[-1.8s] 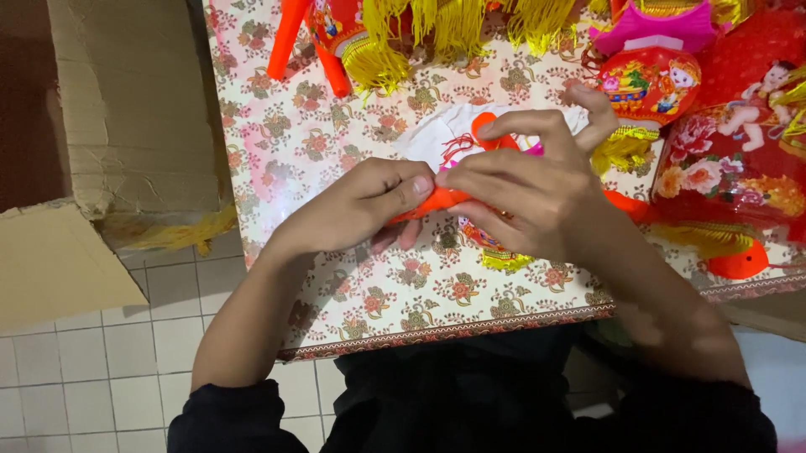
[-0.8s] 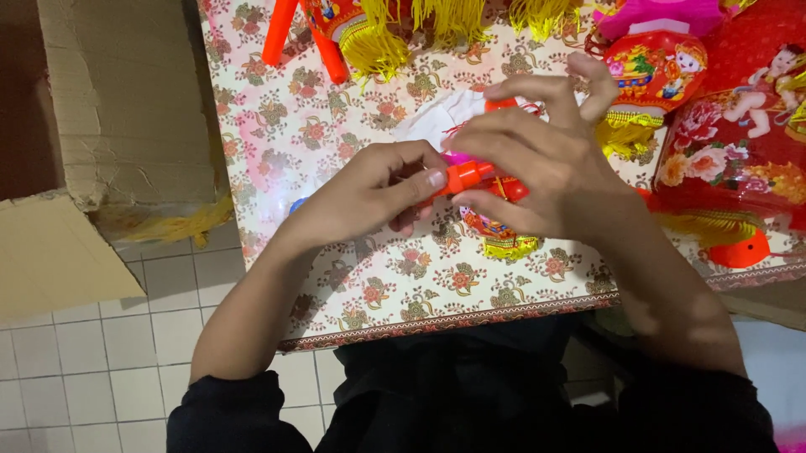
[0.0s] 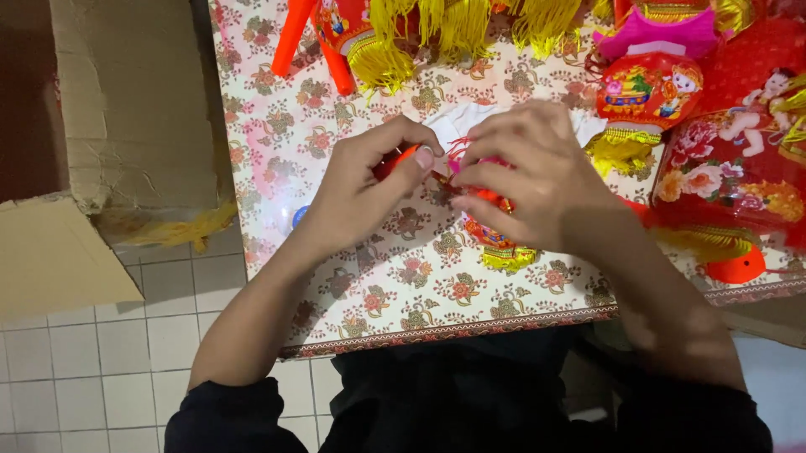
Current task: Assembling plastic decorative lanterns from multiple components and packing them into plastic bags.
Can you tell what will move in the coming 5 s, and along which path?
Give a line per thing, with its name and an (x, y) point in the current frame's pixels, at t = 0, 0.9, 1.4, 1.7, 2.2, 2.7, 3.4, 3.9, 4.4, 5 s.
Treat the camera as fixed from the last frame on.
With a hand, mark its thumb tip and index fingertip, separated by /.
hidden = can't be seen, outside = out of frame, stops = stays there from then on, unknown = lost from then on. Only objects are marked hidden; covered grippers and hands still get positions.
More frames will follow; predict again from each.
orange plastic lantern handle tube: (401, 160) (398, 123) (394, 141) (427, 162) (462, 186) (428, 87) (406, 128) (416, 141) (407, 134) (436, 158)
blue and white AA battery: hidden (523, 95) (520, 110) (535, 113) stops
blue and white AA battery: hidden hidden hidden hidden hidden hidden (545, 115) (527, 120) (501, 127) (501, 127)
left hand: (431, 156)/(442, 155) (394, 116)/(422, 107) (401, 161)/(429, 89) (428, 181)/(438, 101) (455, 165)/(465, 148) (479, 109)/(484, 135) (424, 127)/(412, 105) (440, 187)/(410, 151) (442, 148)/(428, 134) (444, 173)/(448, 131)
right hand: (456, 200)/(460, 176) (533, 101)/(540, 85) (533, 115)/(528, 103) (539, 109)/(527, 99) (465, 204)/(487, 180) (496, 175)/(513, 143) (535, 125)/(557, 136) (507, 113)/(508, 105) (502, 136)/(503, 100) (495, 156)/(506, 143)

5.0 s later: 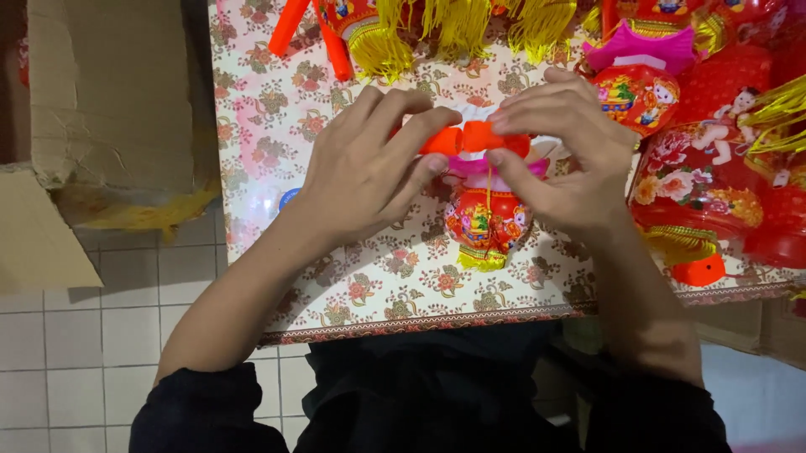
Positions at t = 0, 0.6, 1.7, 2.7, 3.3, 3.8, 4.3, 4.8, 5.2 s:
orange plastic lantern handle tube: (435, 141) (450, 150) (440, 164) (433, 140) (449, 137) (448, 151) (443, 148) (456, 143) (432, 136)
left hand: (442, 155)/(447, 117) (442, 161)/(445, 136) (434, 162)/(448, 162) (451, 170)/(418, 119) (438, 150)/(439, 104) (425, 139)/(426, 142) (436, 143)/(437, 129) (442, 134)/(433, 126) (449, 149)/(426, 130)
right hand: (489, 145)/(502, 132) (468, 160)/(472, 146) (445, 173)/(457, 165) (470, 154)/(484, 134) (491, 145)/(499, 113) (494, 144)/(489, 120) (454, 166)/(471, 140) (491, 159)/(491, 117) (579, 160)/(573, 118)

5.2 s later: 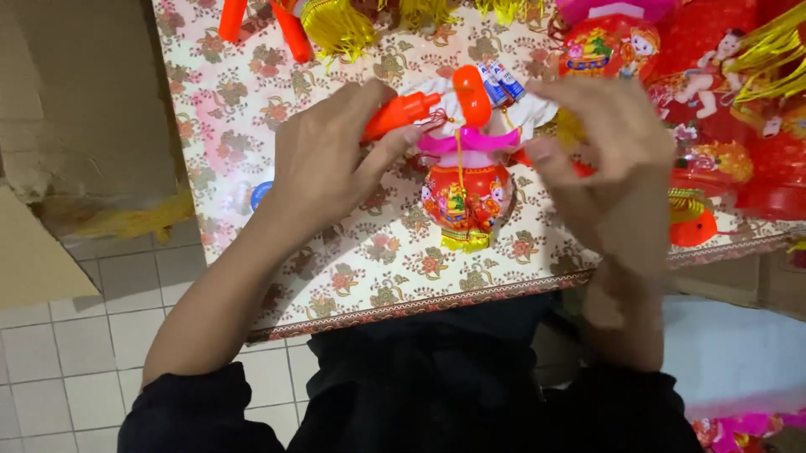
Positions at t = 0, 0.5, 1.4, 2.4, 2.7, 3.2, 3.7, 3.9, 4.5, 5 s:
small red lantern with pink roof and yellow tassel: (466, 194) (465, 191) (349, 71) (375, 64) (379, 68) (407, 75) (426, 96) (438, 110) (446, 117) (395, 67)
orange plastic lantern handle tube: (394, 116) (418, 120) (269, 32) (269, 42) (287, 64) (294, 64) (324, 91) (335, 93) (357, 89) (317, 68)
white wiping cloth: (447, 101) (447, 101) (452, 134) (651, 81) (606, 39) (424, 149) (489, 141) (515, 111) (507, 120) (457, 87)
left hand: (411, 128)/(389, 109) (403, 124)/(398, 171) (284, 55)/(285, 15) (330, 101)/(302, 21) (344, 107)/(333, 42) (396, 156)/(345, 75) (413, 161)/(365, 67) (422, 160)/(379, 89) (434, 162)/(398, 69) (404, 119)/(351, 60)
right hand: (544, 129)/(540, 83) (450, 227)/(523, 145) (462, 201)/(452, 119) (722, 98)/(681, 76) (610, 82)/(604, 53) (448, 176)/(473, 80) (476, 136)/(474, 109) (516, 114)/(531, 52) (519, 75)/(481, 49) (450, 110)/(450, 57)

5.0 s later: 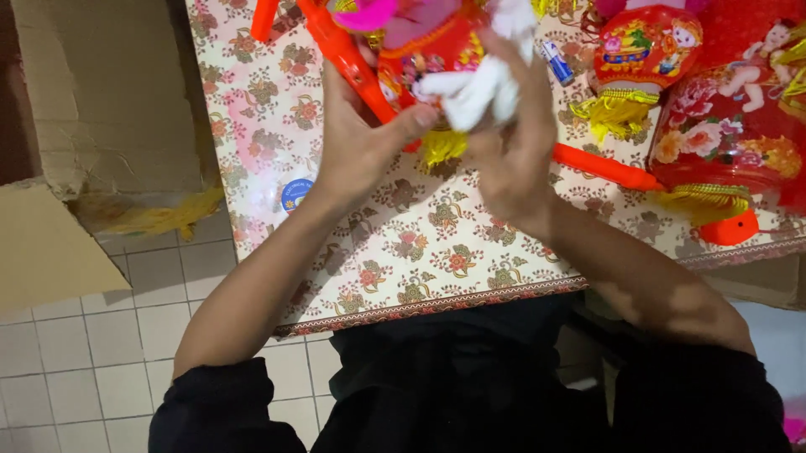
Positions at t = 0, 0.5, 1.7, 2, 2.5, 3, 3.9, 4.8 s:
small red lantern with pink roof and yellow tassel: (426, 63) (472, 109) (449, 86) (448, 80) (435, 72) (449, 101) (415, 98) (420, 92)
orange plastic lantern handle tube: (353, 65) (378, 78) (361, 69) (359, 70) (350, 61) (362, 68) (347, 44) (351, 48)
white wiping cloth: (485, 82) hidden (495, 122) (492, 112) (480, 116) (501, 123) (488, 112) (477, 120)
left hand: (439, 116)/(385, 57) (449, 161)/(418, 69) (447, 146)/(396, 44) (449, 132)/(393, 83) (413, 120)/(384, 44) (437, 140)/(393, 63) (361, 96)/(381, 59) (385, 120)/(378, 32)
right hand: (486, 105)/(488, 52) (557, 53)/(507, 46) (491, 145)/(486, 125) (468, 124)/(485, 96) (486, 118)/(497, 100) (496, 110)/(502, 66) (474, 133)/(481, 122) (467, 134)/(460, 113)

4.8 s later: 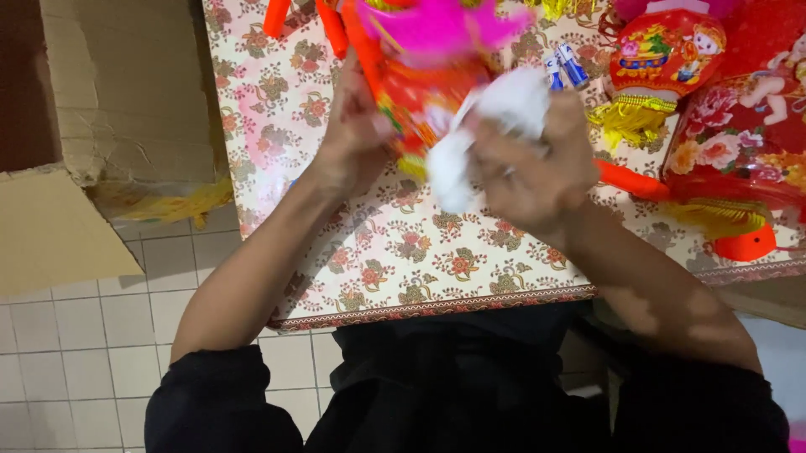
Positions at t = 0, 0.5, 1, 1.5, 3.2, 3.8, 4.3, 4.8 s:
small red lantern with pink roof and yellow tassel: (431, 96) (411, 107) (418, 111) (446, 106) (482, 116) (466, 134) (462, 106) (382, 54)
orange plastic lantern handle tube: (363, 50) (373, 28) (398, 28) (389, 27) (378, 56) (403, 58) (385, 55) (322, 88)
white wiping cloth: (489, 126) (484, 129) (494, 147) (527, 144) (583, 70) (559, 126) (553, 83) (428, 182)
left hand: (394, 123)/(391, 34) (347, 97)/(384, 76) (376, 112)/(432, 56) (408, 134)/(397, 7) (444, 129)/outside (479, 172)/(361, 5) (457, 136)/outside (328, 53)/(293, 15)
right hand: (477, 139)/(472, 119) (470, 149)/(471, 140) (478, 169)/(471, 150) (501, 115)/(528, 92) (505, 151)/(508, 116) (566, 137)/(523, 74) (512, 113)/(498, 129) (429, 171)/(442, 141)

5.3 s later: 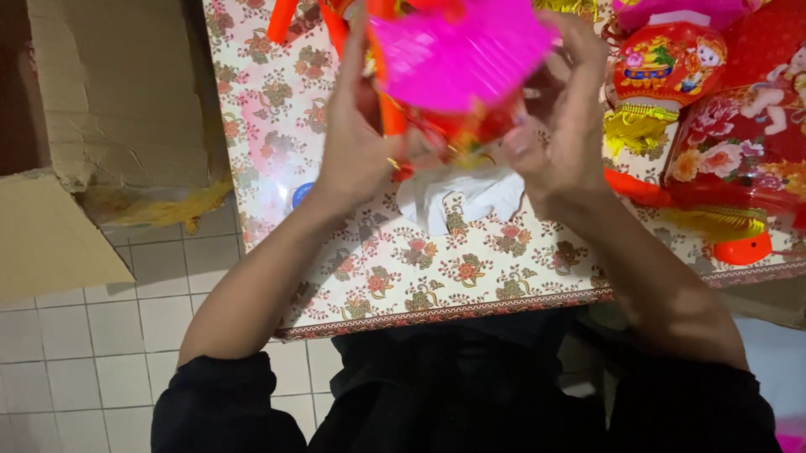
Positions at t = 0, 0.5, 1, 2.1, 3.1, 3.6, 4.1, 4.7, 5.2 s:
small red lantern with pink roof and yellow tassel: (460, 94) (523, 82) (497, 129) (514, 157) (514, 157) (514, 157) (514, 157) (505, 129) (651, 201)
orange plastic lantern handle tube: (388, 94) (353, 41) (380, 62) (444, 139) (448, 142) (464, 147) (444, 107) (444, 114) (543, 174)
left hand: (445, 153)/outside (381, 65)/outside (393, 71)/(373, 44) (443, 119)/(459, 120) (463, 129)/(463, 130) (445, 123)/(461, 141) (454, 124)/(444, 76) (488, 151)/(447, 133) (616, 236)/(589, 134)
right hand: (511, 125)/(547, 25) (512, 84)/outside (478, 99)/(532, 47) (491, 167)/(487, 122) (512, 143)/(514, 130) (509, 162)/(502, 131) (527, 145)/(561, 33) (489, 169)/(541, 94) (619, 245)/(702, 227)

